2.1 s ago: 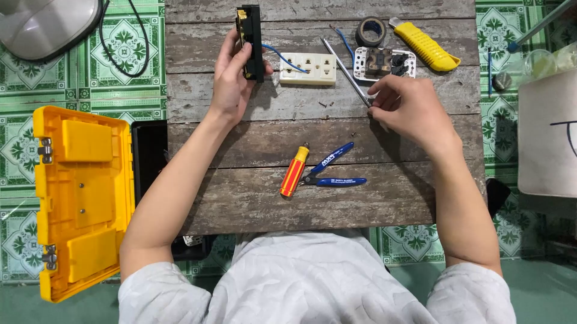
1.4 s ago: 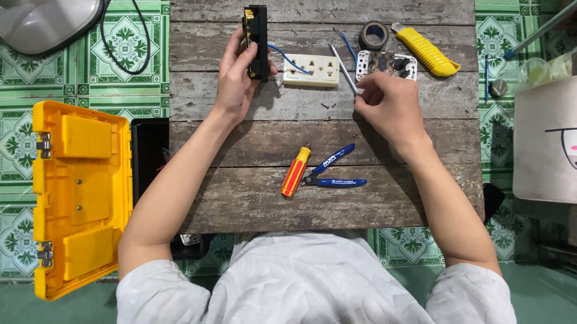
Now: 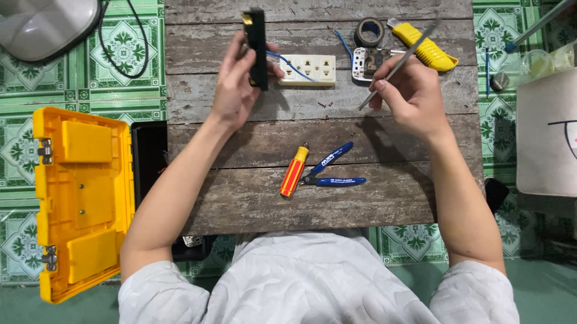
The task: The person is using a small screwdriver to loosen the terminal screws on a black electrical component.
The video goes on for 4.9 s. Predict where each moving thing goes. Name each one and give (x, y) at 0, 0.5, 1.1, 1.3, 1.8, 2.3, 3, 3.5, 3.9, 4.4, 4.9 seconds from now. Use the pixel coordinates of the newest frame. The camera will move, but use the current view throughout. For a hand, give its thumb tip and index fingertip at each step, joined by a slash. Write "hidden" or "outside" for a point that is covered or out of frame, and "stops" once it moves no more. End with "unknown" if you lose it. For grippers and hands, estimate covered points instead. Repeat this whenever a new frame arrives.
black socket housing: (255, 49) (311, 109) (315, 111) (314, 110) (317, 110) (318, 111) (316, 111) (315, 110) (315, 109) (304, 84) (310, 91)
metal screwdriver shaft: (399, 64) (424, 66) (417, 71) (417, 73) (404, 94) (402, 98) (397, 104) (393, 105) (387, 109) (408, 120) (379, 130)
left hand: (255, 53)/(259, 35) (306, 119)/(330, 87) (305, 122)/(337, 89) (305, 120)/(335, 87) (309, 123)/(333, 86) (313, 124)/(333, 83) (310, 122)/(330, 84) (309, 121)/(328, 84) (310, 118)/(325, 80) (305, 92)/(303, 61) (311, 102)/(303, 65)
right hand: (377, 83)/(377, 80) (400, 75)/(401, 73) (391, 81)/(393, 79) (390, 82)/(392, 81) (371, 94)/(374, 94) (366, 97)/(368, 97) (361, 102)/(363, 100) (361, 100)/(361, 100) (355, 101)/(356, 103) (367, 107)/(373, 114) (342, 119)/(348, 124)

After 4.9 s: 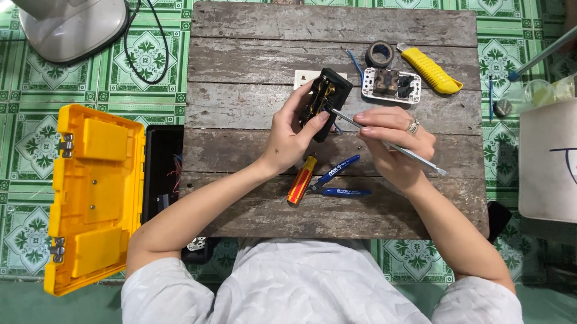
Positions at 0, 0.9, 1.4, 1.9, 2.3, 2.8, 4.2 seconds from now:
black socket housing: (324, 103) (325, 105) (323, 106) (321, 106) (316, 103) (299, 88) (310, 98)
metal screwdriver shaft: (388, 141) (386, 146) (392, 129) (391, 127) (385, 130) (367, 108) (362, 118)
left hand: (324, 113)/(318, 79) (325, 116)/(318, 82) (326, 117)/(317, 83) (324, 116)/(313, 81) (320, 114)/(306, 81) (308, 102)/(288, 66) (315, 110)/(300, 75)
right hand: (353, 129)/(359, 134) (350, 132)/(356, 138) (361, 126)/(365, 125) (375, 125)/(388, 133) (398, 140)/(392, 127) (380, 107)/(379, 114) (352, 121)/(358, 108)

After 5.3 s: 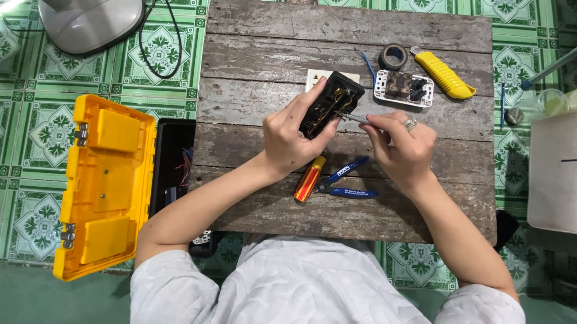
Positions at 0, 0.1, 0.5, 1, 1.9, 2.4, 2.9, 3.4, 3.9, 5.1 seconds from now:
black socket housing: (331, 104) (330, 104) (332, 105) (333, 106) (334, 104) (337, 107) (344, 114) (343, 109) (342, 114) (294, 77)
metal screwdriver shaft: (368, 122) (367, 122) (364, 122) (359, 125) (363, 122) (364, 128) (361, 135) (362, 130) (358, 142) (380, 121)
left hand: (335, 118)/(325, 81) (333, 117)/(323, 80) (334, 118)/(326, 81) (337, 119)/(328, 81) (337, 119)/(326, 80) (338, 122)/(331, 84) (341, 132)/(340, 94) (346, 126)/(345, 87) (339, 135)/(344, 95) (296, 95)/(286, 66)
right hand: (364, 122)/(366, 120) (366, 123)/(367, 120) (367, 125)/(367, 122) (362, 125)/(358, 127) (365, 126)/(364, 121) (357, 131)/(359, 119) (364, 138)/(359, 152) (361, 130)/(356, 136) (364, 140)/(357, 156) (378, 123)/(382, 120)

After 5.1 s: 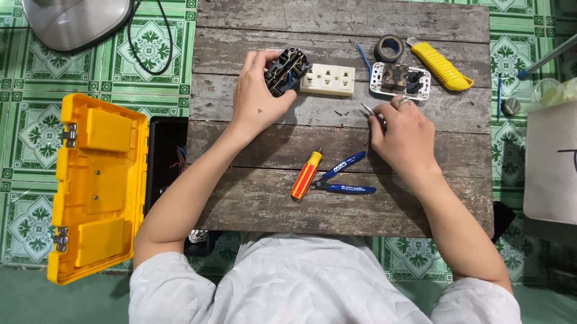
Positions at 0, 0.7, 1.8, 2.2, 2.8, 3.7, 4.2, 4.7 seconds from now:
black socket housing: (287, 72) (272, 56) (313, 86) (304, 76) (307, 77) (319, 83) (340, 100) (339, 102)
metal screwdriver shaft: (376, 116) (386, 135) stops
short blue wire: (364, 58) (364, 58) (379, 70) (385, 58) (353, 84) (345, 95) (322, 100) (325, 97)
burnt white socket plate: (400, 81) (400, 81) (400, 81) (417, 83) (424, 89) stops
left hand: (289, 90)/(279, 61) (277, 78)/(266, 52) (303, 105)/(317, 67) (299, 96)/(306, 60) (296, 88)/(303, 74) (302, 88)/(315, 83) (322, 104)/(338, 96) (324, 110)/(343, 99)
right hand: (374, 118)/(378, 114) (386, 97)/(390, 81) (418, 73)/(409, 69) (423, 74)/(415, 73) (390, 92)/(382, 92) (378, 100)/(371, 100) (359, 112)/(354, 108) (346, 119)/(347, 107)

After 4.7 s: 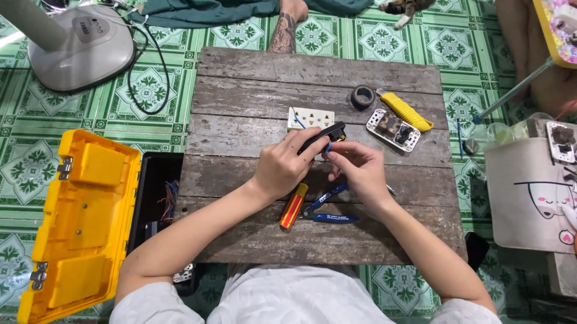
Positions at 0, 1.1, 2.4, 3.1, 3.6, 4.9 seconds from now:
black socket housing: (323, 139) (319, 154) (328, 147) (312, 163) (318, 161) (316, 164)
short blue wire: (311, 134) (324, 141) (361, 120) (349, 142) stops
left hand: (310, 145)/(326, 137) (306, 150)/(329, 149) (322, 151)/(326, 125) (307, 165)/(317, 145) (321, 164)/(324, 138) (319, 166)/(325, 140)
right hand: (329, 154)/(329, 143) (332, 157)/(329, 155) (348, 158)/(344, 154) (338, 154)/(336, 141) (333, 154)/(332, 144) (335, 151)/(330, 150)

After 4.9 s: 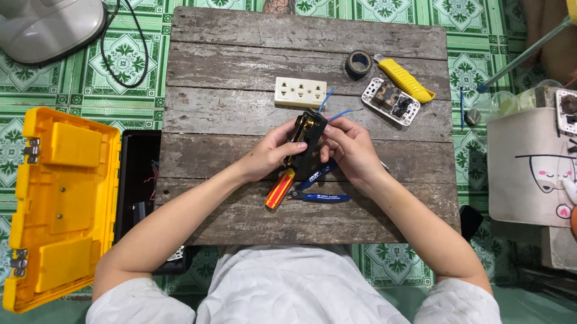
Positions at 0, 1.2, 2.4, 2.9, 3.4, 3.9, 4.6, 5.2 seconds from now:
black socket housing: (305, 142) (294, 131) (244, 91) (244, 93) (249, 94) stops
metal screwdriver shaft: (383, 166) (383, 166) (333, 134) (342, 138) (350, 142) (359, 146) (337, 121) (336, 126)
short blue wire: (337, 116) (326, 109) (223, 42) (222, 43) (227, 47) (233, 48) stops
left hand: (306, 144)/(314, 115) (296, 139)/(303, 115) (253, 99)/(228, 69) (254, 103)/(239, 75) (256, 102)/(237, 73) (256, 100)/(242, 69) stops
right hand: (325, 127)/(320, 126) (328, 125)/(321, 113) (326, 128)/(323, 124) (315, 140)/(319, 136) (319, 135)/(327, 136) (343, 124)/(347, 123) (328, 119)/(329, 116) (326, 119)/(325, 119)

